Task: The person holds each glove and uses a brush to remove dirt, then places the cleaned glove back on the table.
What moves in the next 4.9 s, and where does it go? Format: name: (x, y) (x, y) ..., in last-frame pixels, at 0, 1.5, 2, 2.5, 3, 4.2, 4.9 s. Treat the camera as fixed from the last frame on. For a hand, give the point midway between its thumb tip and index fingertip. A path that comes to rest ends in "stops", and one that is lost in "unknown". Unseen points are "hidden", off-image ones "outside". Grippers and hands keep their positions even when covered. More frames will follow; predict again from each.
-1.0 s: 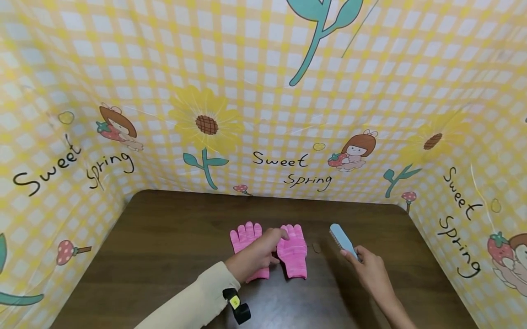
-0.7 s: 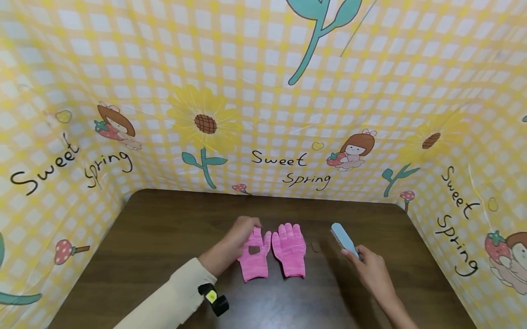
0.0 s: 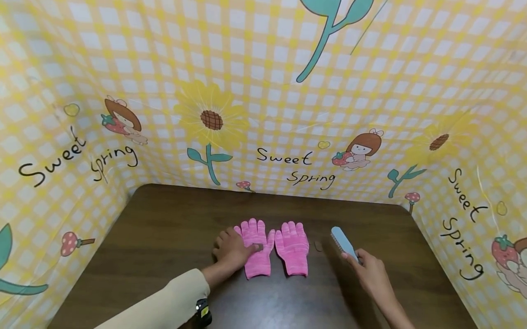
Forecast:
pink knit glove: (256, 248) (259, 248) (261, 249) (258, 240) (258, 224) (320, 236) (319, 238)
light blue brush: (345, 245) (346, 249) (346, 248) (346, 249) (346, 249) (329, 235) (333, 235)
left hand: (237, 237) (242, 230) (243, 230) (239, 220) (248, 217) (307, 228) (305, 231)
right hand: (337, 255) (338, 258) (339, 258) (338, 259) (339, 258) (321, 245) (325, 245)

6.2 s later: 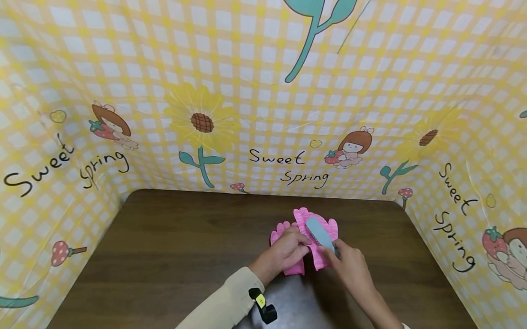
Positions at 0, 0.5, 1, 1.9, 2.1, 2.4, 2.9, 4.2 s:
light blue brush: (322, 237) (326, 237) (329, 237) (334, 237) (333, 236) (336, 237) (343, 233) (350, 237)
right hand: (316, 248) (319, 247) (321, 247) (328, 247) (327, 246) (327, 246) (334, 244) (340, 248)

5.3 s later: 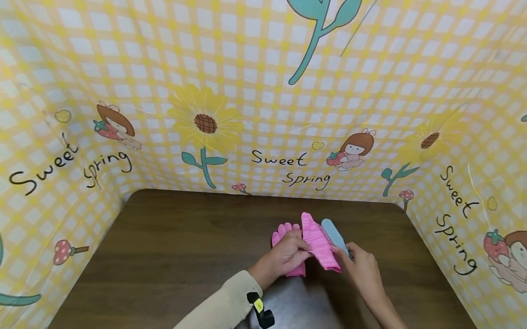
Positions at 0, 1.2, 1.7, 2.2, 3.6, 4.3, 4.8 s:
light blue brush: (335, 238) (326, 240) (331, 238) (336, 239) (328, 240) (340, 238) (347, 235)
right hand: (327, 248) (317, 252) (324, 248) (328, 248) (320, 251) (331, 250) (337, 248)

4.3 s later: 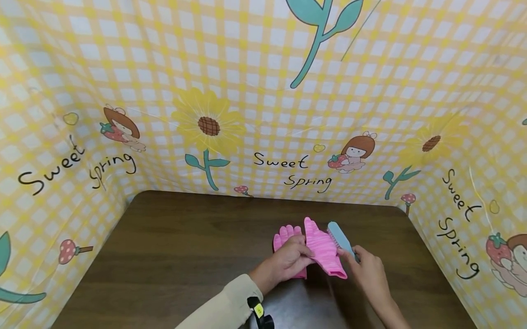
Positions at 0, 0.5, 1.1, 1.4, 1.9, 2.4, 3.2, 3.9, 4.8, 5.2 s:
light blue brush: (341, 240) (348, 238) (329, 244) (334, 241) (336, 240) (344, 239) (330, 243) (338, 240) (324, 245) (329, 244)
right hand: (333, 252) (339, 250) (323, 256) (326, 252) (329, 250) (336, 251) (322, 253) (331, 250) (318, 259) (321, 254)

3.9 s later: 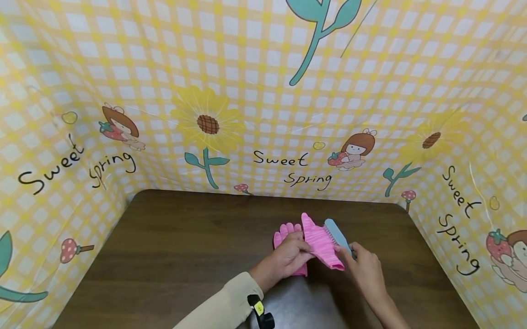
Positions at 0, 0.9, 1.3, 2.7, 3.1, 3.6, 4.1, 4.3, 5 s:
light blue brush: (338, 238) (324, 242) (329, 241) (345, 236) (319, 233) (320, 230) (322, 230) (322, 230) (341, 223)
left hand: (307, 237) (303, 236) (304, 237) (302, 239) (308, 234) (306, 233) (306, 233) (306, 234) (295, 238)
right hand: (331, 248) (318, 257) (321, 252) (333, 250) (306, 253) (308, 249) (310, 249) (310, 250) (318, 242)

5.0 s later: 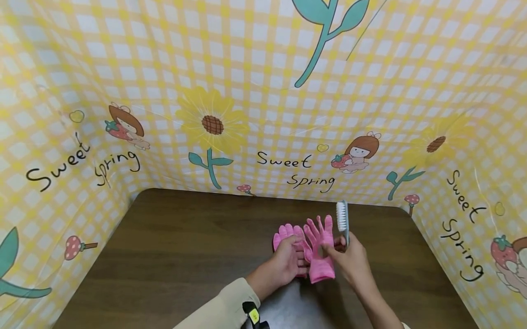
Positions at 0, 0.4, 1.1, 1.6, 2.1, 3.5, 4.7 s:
light blue brush: (344, 226) (354, 225) (348, 227) (339, 239) (329, 245) (350, 245) (339, 243)
left hand: (297, 239) (301, 228) (307, 236) (302, 231) (305, 227) (306, 235) (310, 242)
right hand: (320, 244) (325, 240) (324, 242) (329, 251) (323, 256) (342, 253) (333, 252)

